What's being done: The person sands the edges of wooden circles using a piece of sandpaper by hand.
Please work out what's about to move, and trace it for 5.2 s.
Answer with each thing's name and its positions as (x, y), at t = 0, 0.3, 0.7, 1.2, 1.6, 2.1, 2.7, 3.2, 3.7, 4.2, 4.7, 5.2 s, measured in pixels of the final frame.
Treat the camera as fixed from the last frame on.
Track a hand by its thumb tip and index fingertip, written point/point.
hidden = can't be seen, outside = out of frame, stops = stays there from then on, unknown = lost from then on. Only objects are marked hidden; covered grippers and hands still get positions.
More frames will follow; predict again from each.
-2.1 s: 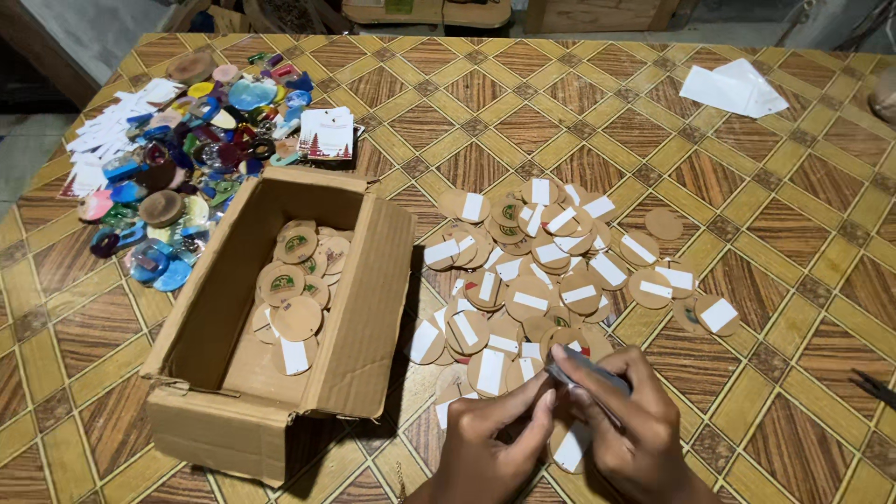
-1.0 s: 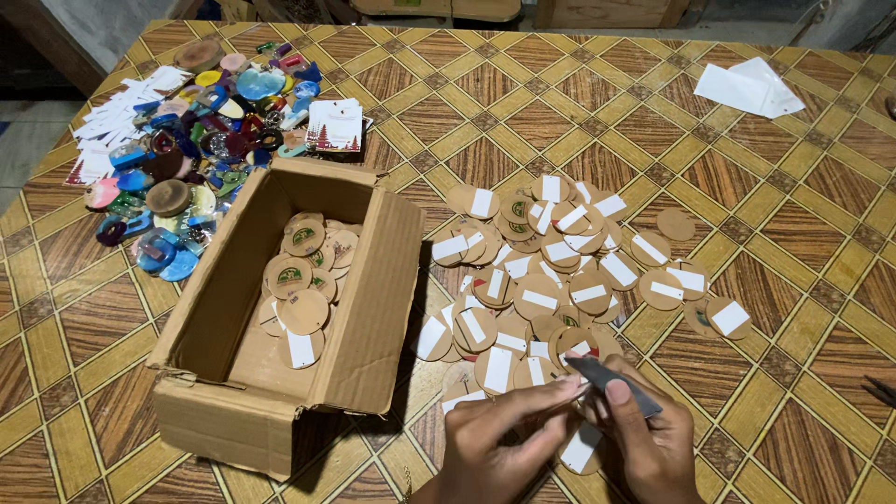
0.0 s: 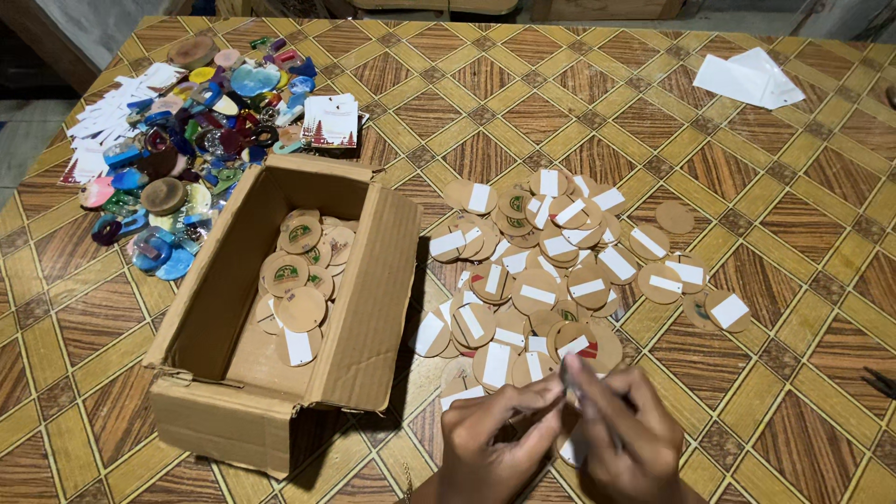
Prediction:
folded gray sandpaper: (577, 392) (598, 385) (590, 400) (569, 421) (583, 405) (590, 417) (567, 396) (624, 376) (611, 361) (609, 375) (588, 392) (579, 389)
wooden circle with dark printed logo: (554, 403) (562, 407) (535, 378) (530, 372) (531, 380) (542, 392) (530, 373) (523, 378) (538, 372) (552, 376) (546, 378) (551, 388)
left hand: (556, 401)/(545, 399) (572, 414)/(550, 417) (543, 377)/(522, 374) (535, 369)/(533, 327) (539, 375)/(543, 335) (554, 396)/(561, 359) (533, 363)/(536, 329) (525, 354)/(544, 338) (529, 363)/(532, 349) (541, 375)/(542, 344) (553, 394)/(550, 358) (563, 401)/(559, 371)
right hand: (591, 395)/(582, 355) (591, 399)/(593, 357) (581, 402)/(583, 364) (561, 434)/(550, 403) (587, 400)/(574, 373) (592, 417)/(579, 387) (574, 417)/(563, 376) (628, 380)/(602, 337) (619, 360)/(579, 329) (607, 379)/(574, 345) (581, 392)/(588, 352) (590, 403)/(588, 357)

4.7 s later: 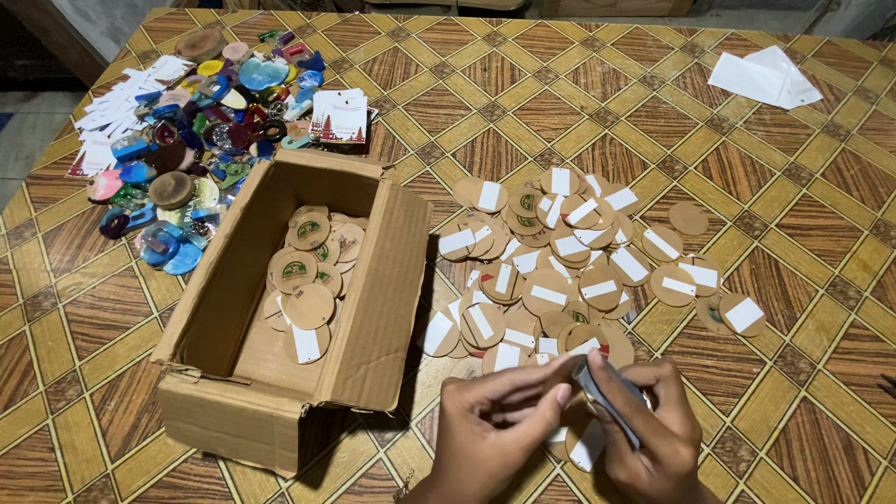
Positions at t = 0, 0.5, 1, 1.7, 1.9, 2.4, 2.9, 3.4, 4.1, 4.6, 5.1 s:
folded gray sandpaper: (605, 396) (596, 393) (595, 379) (596, 382) (587, 398) (580, 359) (599, 393) (590, 390) (580, 398) (561, 413) (541, 436)
wooden circle with dark printed logo: (563, 381) (569, 392) (577, 397) (581, 405) (568, 411) (569, 385) (568, 403) (566, 405) (552, 391) (545, 396) (541, 396)
left hand: (570, 398)/(566, 360) (580, 405)/(578, 375) (589, 409)/(586, 389) (595, 423)/(588, 397) (588, 416)/(585, 403) (571, 397)/(572, 367) (567, 391)/(573, 372) (569, 381)/(569, 377) (549, 360)/(574, 355) (546, 368)/(565, 385) (544, 369)/(564, 377)
right hand: (597, 395)/(605, 355) (607, 407)/(605, 360) (604, 390)/(601, 345) (608, 425)/(612, 343) (595, 446)/(604, 369) (602, 389)/(585, 327) (594, 405)/(582, 362) (592, 420)/(586, 387) (594, 431)/(589, 389) (576, 442)/(563, 404) (555, 461)/(535, 433)

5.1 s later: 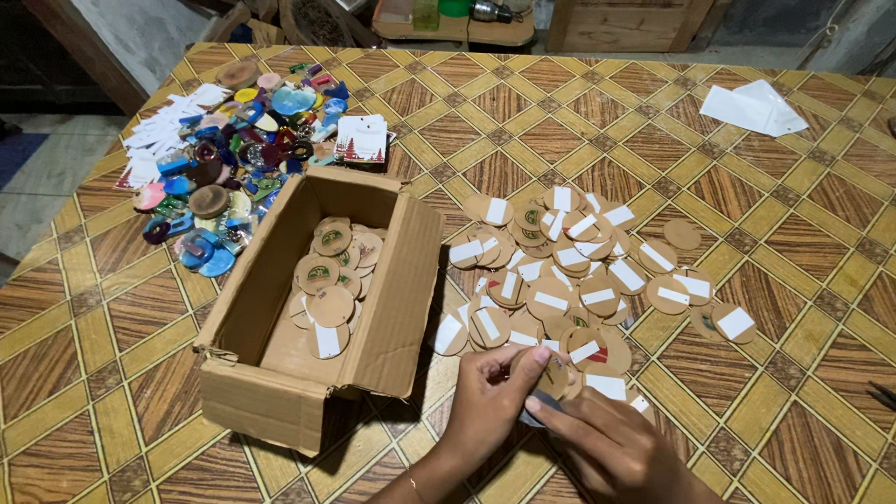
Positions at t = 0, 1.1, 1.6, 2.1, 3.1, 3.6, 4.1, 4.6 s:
folded gray sandpaper: (543, 409) (568, 387) (552, 405) (547, 407) (594, 359) (572, 386) (562, 401) (599, 372)
left hand: (546, 351)/(563, 360) (551, 356)/(573, 360) (551, 357)/(573, 362) (549, 356)/(570, 365) (538, 346)/(568, 352) (546, 354)/(558, 385) (548, 352)/(576, 371) (561, 371)/(568, 357)
right hand: (556, 431)/(538, 404) (584, 403)/(565, 377) (585, 411)/(553, 398) (566, 421)/(541, 401) (607, 383)/(602, 358) (586, 395)/(571, 378) (575, 410)/(564, 390) (596, 372)/(589, 343)

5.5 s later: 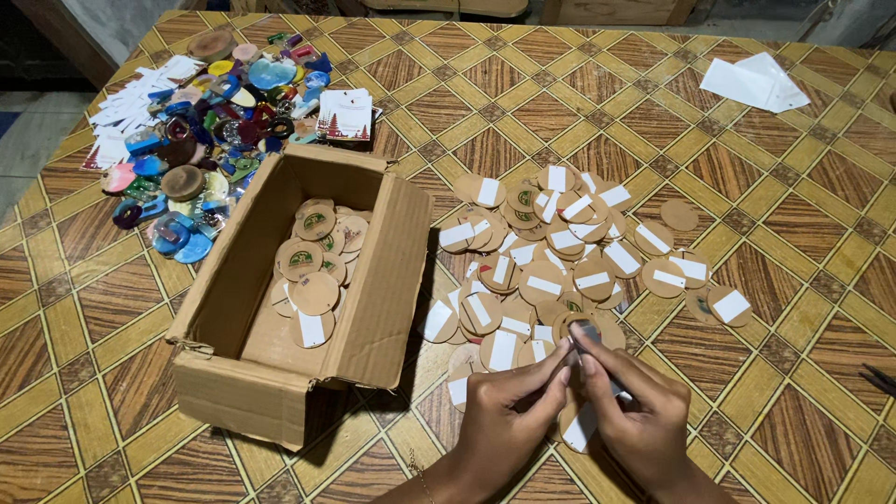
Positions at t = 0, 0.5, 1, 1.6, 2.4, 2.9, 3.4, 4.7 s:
folded gray sandpaper: (588, 343) (563, 369) (582, 350) (585, 347) (595, 330) (588, 348) (565, 378) (604, 323)
wooden circle with dark printed logo: (560, 370) (547, 391) (553, 378) (556, 377) (572, 369) (560, 363) (555, 385) (546, 355)
left hand: (564, 378)/(566, 342) (564, 391)/(577, 387) (562, 381)/(567, 343) (565, 380)/(571, 344) (567, 377)/(575, 344) (567, 374)/(573, 340) (561, 391)/(577, 367) (547, 349)/(554, 317)
right hand: (586, 363)/(579, 335) (572, 398)/(559, 369) (582, 375)/(575, 348) (587, 373)/(575, 347) (600, 354)/(587, 326) (592, 371)/(582, 341) (567, 402)/(553, 371) (603, 349)/(596, 314)

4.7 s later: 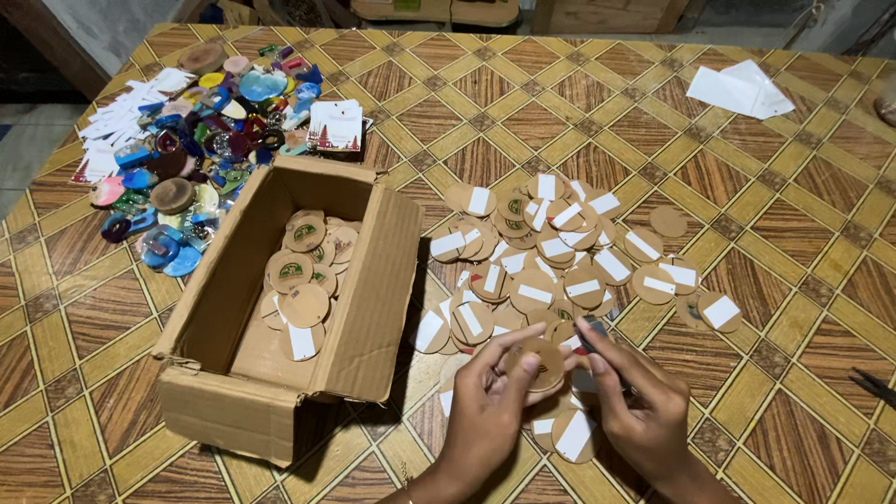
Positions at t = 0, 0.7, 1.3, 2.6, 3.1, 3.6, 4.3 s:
folded gray sandpaper: (595, 333) (548, 369) (585, 349) (572, 391) (587, 364) (604, 353) (590, 383)
wooden circle with dark printed logo: (538, 365) (532, 355) (555, 379) (549, 389) (558, 383) (539, 370) (547, 380)
left hand: (538, 360)/(546, 327) (525, 351)/(538, 335) (558, 388)/(563, 354) (540, 388)/(567, 361) (536, 384)/(565, 368) (542, 373)/(547, 365) (547, 387)/(550, 368)
right hand: (594, 359)/(587, 325) (557, 395)/(536, 371) (586, 374)/(582, 343) (573, 415)/(560, 387) (589, 386)/(578, 362) (611, 361)/(587, 323) (574, 389)/(566, 345)

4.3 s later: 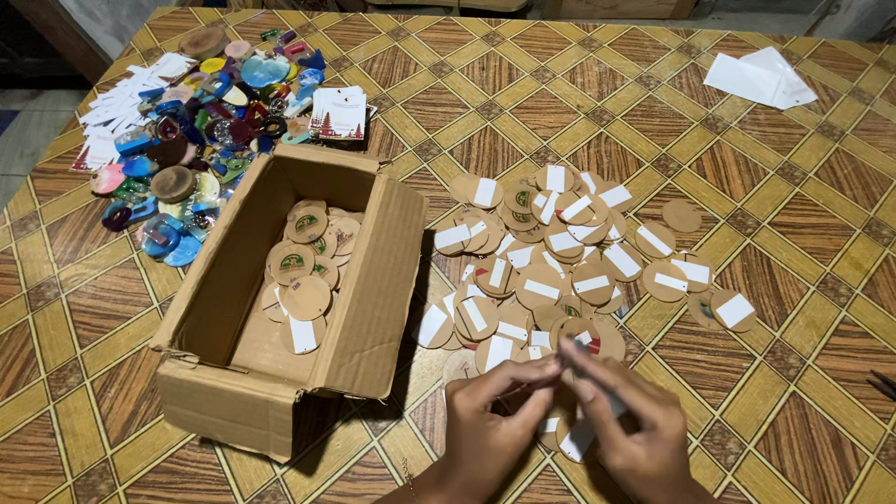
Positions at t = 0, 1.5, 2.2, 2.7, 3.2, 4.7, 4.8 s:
folded gray sandpaper: (595, 382) (601, 362) (594, 368) (576, 395) (590, 348) (562, 380) (560, 378)
wooden circle with dark printed logo: (550, 378) (556, 389) (551, 390) (540, 395) (541, 362) (529, 354) (531, 354)
left hand: (551, 385)/(554, 366) (574, 405)/(538, 416) (565, 402)/(532, 422) (549, 406)/(535, 417) (544, 365)/(559, 349) (515, 336)/(560, 333) (516, 338)/(563, 338)
right hand: (579, 388)/(571, 342) (593, 389)/(590, 356) (588, 394)/(582, 361) (562, 421)/(561, 392) (596, 381)/(582, 341) (546, 419)/(533, 378) (544, 417)/(542, 376)

